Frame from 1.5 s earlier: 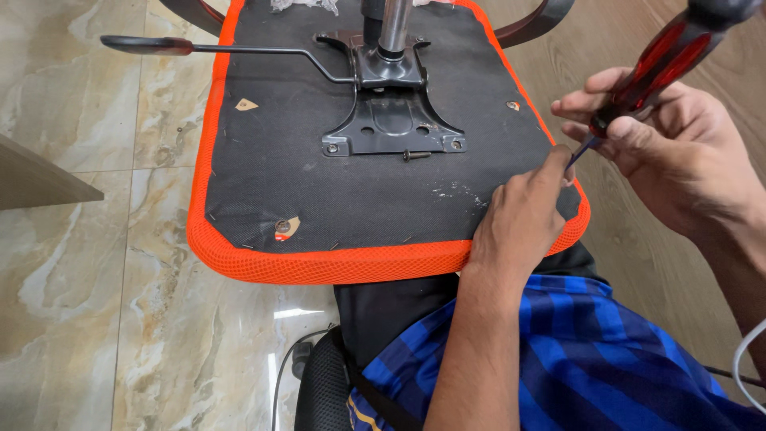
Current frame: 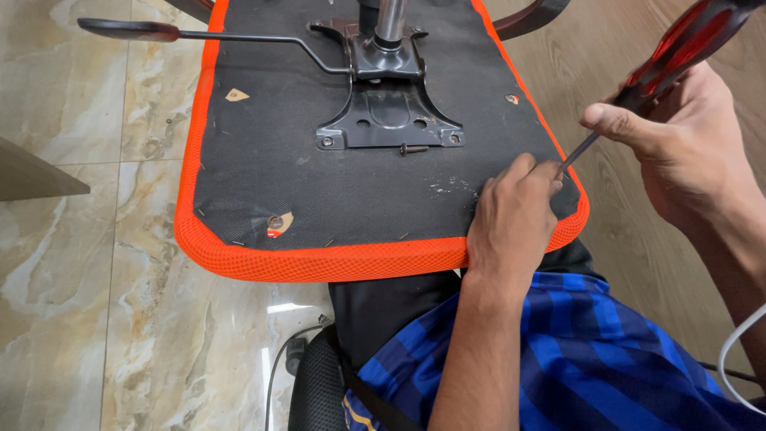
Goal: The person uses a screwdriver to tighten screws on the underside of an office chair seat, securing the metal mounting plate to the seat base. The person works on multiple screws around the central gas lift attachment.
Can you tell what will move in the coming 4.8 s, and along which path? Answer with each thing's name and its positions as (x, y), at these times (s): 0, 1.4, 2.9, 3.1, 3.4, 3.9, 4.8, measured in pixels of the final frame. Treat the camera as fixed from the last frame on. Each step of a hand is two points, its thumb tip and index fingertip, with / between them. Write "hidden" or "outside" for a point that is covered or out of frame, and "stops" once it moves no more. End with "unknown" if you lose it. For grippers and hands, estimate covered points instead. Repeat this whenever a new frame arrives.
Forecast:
red and black screwdriver: (658, 72) (654, 86) (649, 75) (660, 81) (681, 101) (653, 85) (657, 86)
left hand: (554, 185)/(555, 174) (546, 191)/(558, 173) (558, 187)/(556, 178) (545, 194)/(558, 178) (560, 191)/(559, 175) (552, 186)/(557, 173) (550, 189)/(575, 160)
right hand: (590, 111)/(626, 81) (636, 120)/(614, 97) (603, 125)/(624, 97) (639, 119)/(625, 82) (624, 103)/(635, 105) (620, 124)/(629, 97) (646, 110)/(631, 71)

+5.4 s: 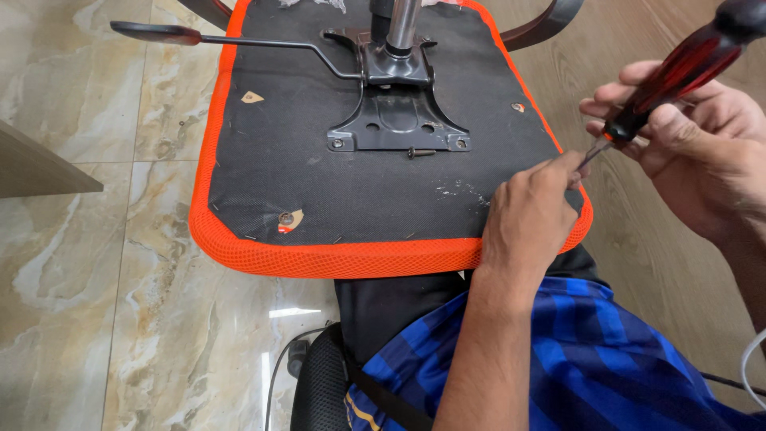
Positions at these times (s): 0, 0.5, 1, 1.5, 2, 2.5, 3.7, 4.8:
red and black screwdriver: (661, 89) (664, 89) (657, 87) (644, 88) (650, 89) (657, 88) (660, 90) (663, 94)
right hand: (660, 118)/(645, 87) (677, 110)/(649, 86) (659, 117)/(646, 88) (642, 114)/(634, 84) (650, 117)/(637, 82) (657, 113)/(639, 81) (632, 113)/(636, 89) (646, 123)/(640, 84)

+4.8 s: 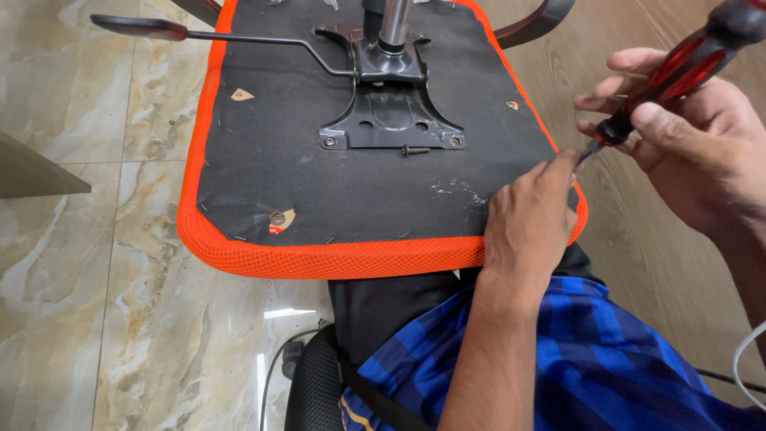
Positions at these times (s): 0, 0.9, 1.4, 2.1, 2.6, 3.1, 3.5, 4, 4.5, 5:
red and black screwdriver: (656, 91) (649, 90) (645, 91) (637, 90) (645, 90) (632, 90) (651, 92) (650, 96) (637, 92) (642, 95)
left hand: (568, 186)/(570, 160) (563, 175)/(571, 163) (557, 187)/(571, 158) (563, 182)/(564, 167) (554, 190)/(562, 165) (540, 204)/(557, 175) (563, 195)/(559, 175) (555, 190)/(557, 176) (558, 191)/(555, 177) (559, 193)/(562, 180)
right hand: (639, 120)/(634, 81) (636, 121)/(633, 90) (629, 127)/(629, 92) (616, 124)/(621, 96) (607, 125)/(613, 97) (616, 127)/(600, 91) (623, 122)/(634, 93) (616, 121)/(630, 101) (619, 117)/(637, 92) (635, 121)/(626, 79)

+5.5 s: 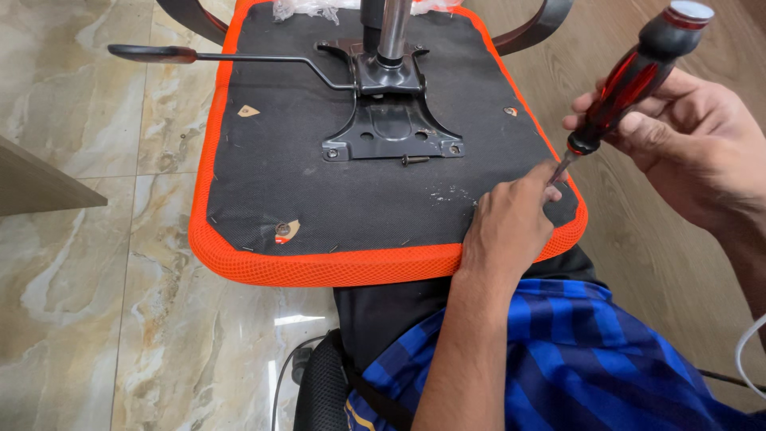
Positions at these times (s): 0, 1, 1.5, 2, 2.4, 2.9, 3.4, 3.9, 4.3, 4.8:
left hand: (543, 194)/(560, 170) (557, 184)/(564, 161) (567, 184)/(564, 161) (562, 181)/(560, 163) (559, 191)/(560, 164) (554, 194)/(558, 152) (552, 196)/(566, 149) (552, 197)/(562, 171) (557, 199)/(557, 172) (544, 206)/(556, 170)
right hand: (623, 122)/(610, 88) (605, 125)/(611, 85) (604, 126)/(616, 98) (606, 122)/(614, 93) (615, 126)/(610, 83) (609, 120)/(607, 88) (615, 111)/(620, 84) (616, 121)/(611, 84) (619, 126)/(602, 81) (613, 124)/(595, 87)

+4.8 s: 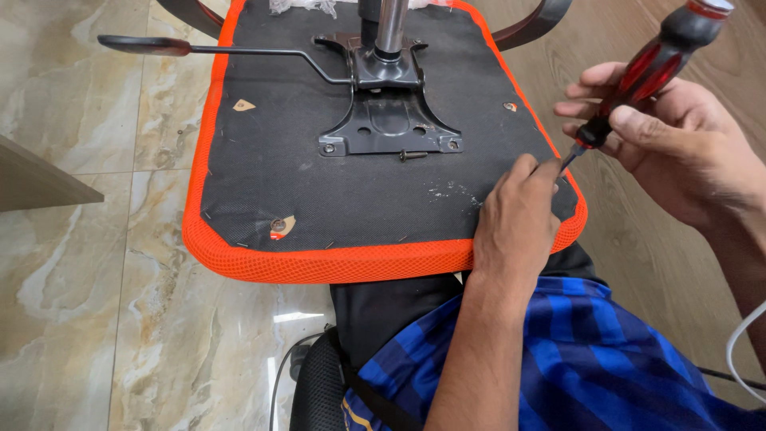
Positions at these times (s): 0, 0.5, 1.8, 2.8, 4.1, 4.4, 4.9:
left hand: (544, 204)/(556, 167) (542, 203)/(554, 182) (548, 191)/(550, 177) (551, 191)/(562, 160) (614, 134)/(596, 99) (608, 138)/(592, 120) (623, 139)/(593, 107)
right hand: (614, 121)/(596, 83) (619, 122)/(603, 91) (603, 129)/(615, 102) (626, 115)/(614, 80) (629, 97)/(618, 76) (661, 93)/(625, 61) (636, 91)/(619, 66)

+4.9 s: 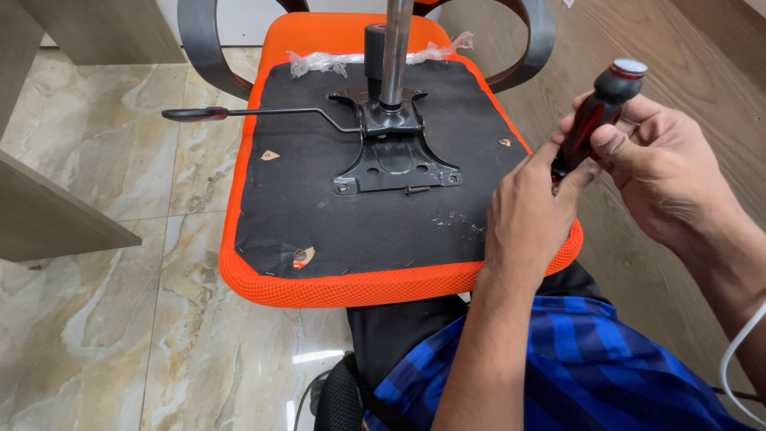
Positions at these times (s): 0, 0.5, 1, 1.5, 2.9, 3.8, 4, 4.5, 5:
red and black screwdriver: (586, 132) (593, 131) (593, 130) (583, 127) (570, 127) (395, 188) (402, 185) (433, 161) (441, 169)
left hand: (593, 166)/(565, 139) (589, 172)/(565, 158) (585, 175)/(575, 159) (548, 206)/(546, 199) (538, 218)/(536, 214) (371, 210)/(346, 170) (367, 204)/(346, 165) (416, 169)/(419, 164) (408, 159)/(411, 161)
right hand: (596, 125)/(582, 104) (604, 126)/(597, 102) (613, 130)/(577, 101) (589, 139)/(577, 107) (566, 135)/(550, 120) (396, 206)/(398, 176) (403, 202)/(408, 177) (425, 173)/(421, 176) (438, 175)/(432, 180)

